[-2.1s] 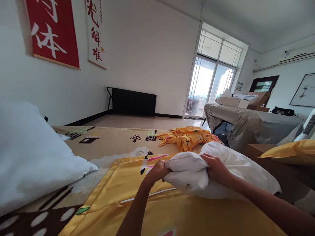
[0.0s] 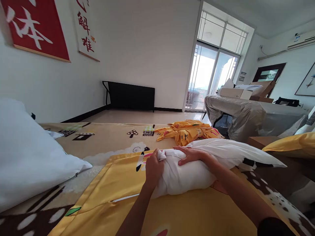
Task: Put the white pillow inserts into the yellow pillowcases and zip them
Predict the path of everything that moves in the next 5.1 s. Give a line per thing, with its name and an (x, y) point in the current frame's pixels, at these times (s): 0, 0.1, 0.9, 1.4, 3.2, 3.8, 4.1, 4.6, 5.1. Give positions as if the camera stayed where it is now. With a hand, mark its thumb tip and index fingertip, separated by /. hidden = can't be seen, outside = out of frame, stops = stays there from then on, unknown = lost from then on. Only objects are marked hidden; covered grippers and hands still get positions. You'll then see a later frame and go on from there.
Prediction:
white pillow insert: (212, 163) (213, 163) (228, 159) (242, 158) (232, 187) (228, 185) (227, 182) (230, 179) (223, 169)
yellow cartoon pillowcase: (167, 206) (167, 206) (167, 206) (178, 203) hidden (143, 221) (144, 220) (142, 218) (163, 224)
left hand: (163, 157)/(161, 158) (163, 160)/(164, 158) (163, 149)/(164, 154) (181, 193)/(183, 195) unknown
right hand: (180, 166)/(174, 147) (178, 166)/(174, 149) (211, 155)/(214, 149) (225, 146)/(231, 144) (198, 208)/(205, 211) (191, 210)/(199, 199) (186, 217)/(194, 201) (181, 212)/(186, 190) (176, 192)/(179, 173)

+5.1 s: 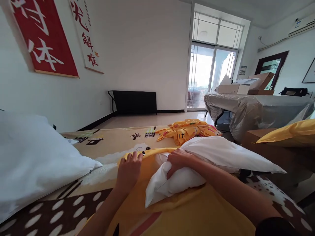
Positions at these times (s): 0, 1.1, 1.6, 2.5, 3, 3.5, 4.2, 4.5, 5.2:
white pillow insert: (209, 161) (220, 164) (220, 168) (212, 183) (218, 175) (216, 183) (213, 185) (225, 179) (209, 170)
yellow cartoon pillowcase: (157, 206) (160, 214) (158, 210) (131, 215) (130, 206) (130, 197) (148, 187) (150, 184) (148, 165)
left hand: (135, 162)/(141, 159) (134, 153)/(136, 153) (147, 147)/(146, 151) (143, 164)/(145, 162) unknown
right hand: (167, 181)/(172, 166) (155, 181)/(157, 168) (151, 173)/(153, 168) (167, 169)/(169, 156) (167, 175)/(159, 168) (177, 172)/(169, 168) (190, 162)/(186, 161) (194, 156)/(189, 154) (196, 137)/(193, 129)

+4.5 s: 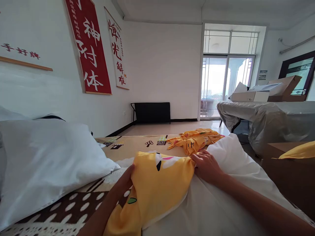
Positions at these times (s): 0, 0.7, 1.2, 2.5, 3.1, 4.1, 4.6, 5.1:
white pillow insert: (229, 193) (213, 181) (217, 174) hidden (219, 180) (208, 174) (204, 172) (203, 170)
yellow cartoon pillowcase: (155, 187) (155, 169) (148, 174) (168, 197) (162, 186) (165, 176) stops
right hand: (197, 164)/(193, 162) (200, 146)/(198, 138) (177, 186)/(171, 169) unknown

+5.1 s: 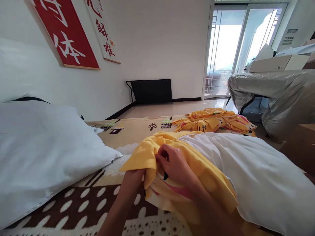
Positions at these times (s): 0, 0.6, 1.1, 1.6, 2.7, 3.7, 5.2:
white pillow insert: (244, 174) (243, 175) (246, 176) (246, 176) (250, 176) (248, 177) (248, 176)
yellow cartoon pillowcase: (182, 180) (181, 177) (179, 177) (181, 183) (183, 184) (183, 185) (184, 187)
left hand: (150, 161)/(147, 156) (136, 155)/(139, 153) (132, 154)/(137, 147) (151, 170)/(151, 162) (160, 173)/(157, 164) (144, 160)/(143, 154) (154, 164)/(154, 160)
right hand: (157, 157)/(160, 161) (141, 185)/(150, 173) (156, 184)/(169, 188) (160, 158)/(155, 160) (161, 157)/(165, 159) (152, 164)/(161, 169) (159, 163)/(158, 160)

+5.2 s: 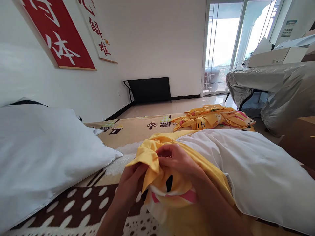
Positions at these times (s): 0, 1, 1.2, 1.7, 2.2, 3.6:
left hand: (151, 163)/(152, 158) (147, 163)/(146, 167) (149, 164)/(148, 163) (144, 164)/(143, 152) (149, 170)/(152, 159) (149, 165)/(149, 165)
right hand: (156, 161)/(155, 159) (155, 152)/(158, 154) (153, 157)/(154, 159) (151, 159)/(155, 163) (152, 160)/(153, 165) (150, 159)/(152, 164)

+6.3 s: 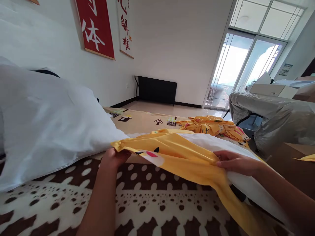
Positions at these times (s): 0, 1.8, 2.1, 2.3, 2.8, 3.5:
white pillow insert: (239, 167) (235, 173) (236, 173) (235, 174) (230, 171) (230, 171)
yellow cartoon pillowcase: (182, 161) (170, 168) (171, 170) (172, 172) (170, 170) (168, 168)
right hand: (215, 163)/(208, 162) (197, 183)/(191, 176) (197, 174)/(191, 172) (204, 168)/(199, 165) (191, 138)/(190, 139) (159, 132)/(158, 134)

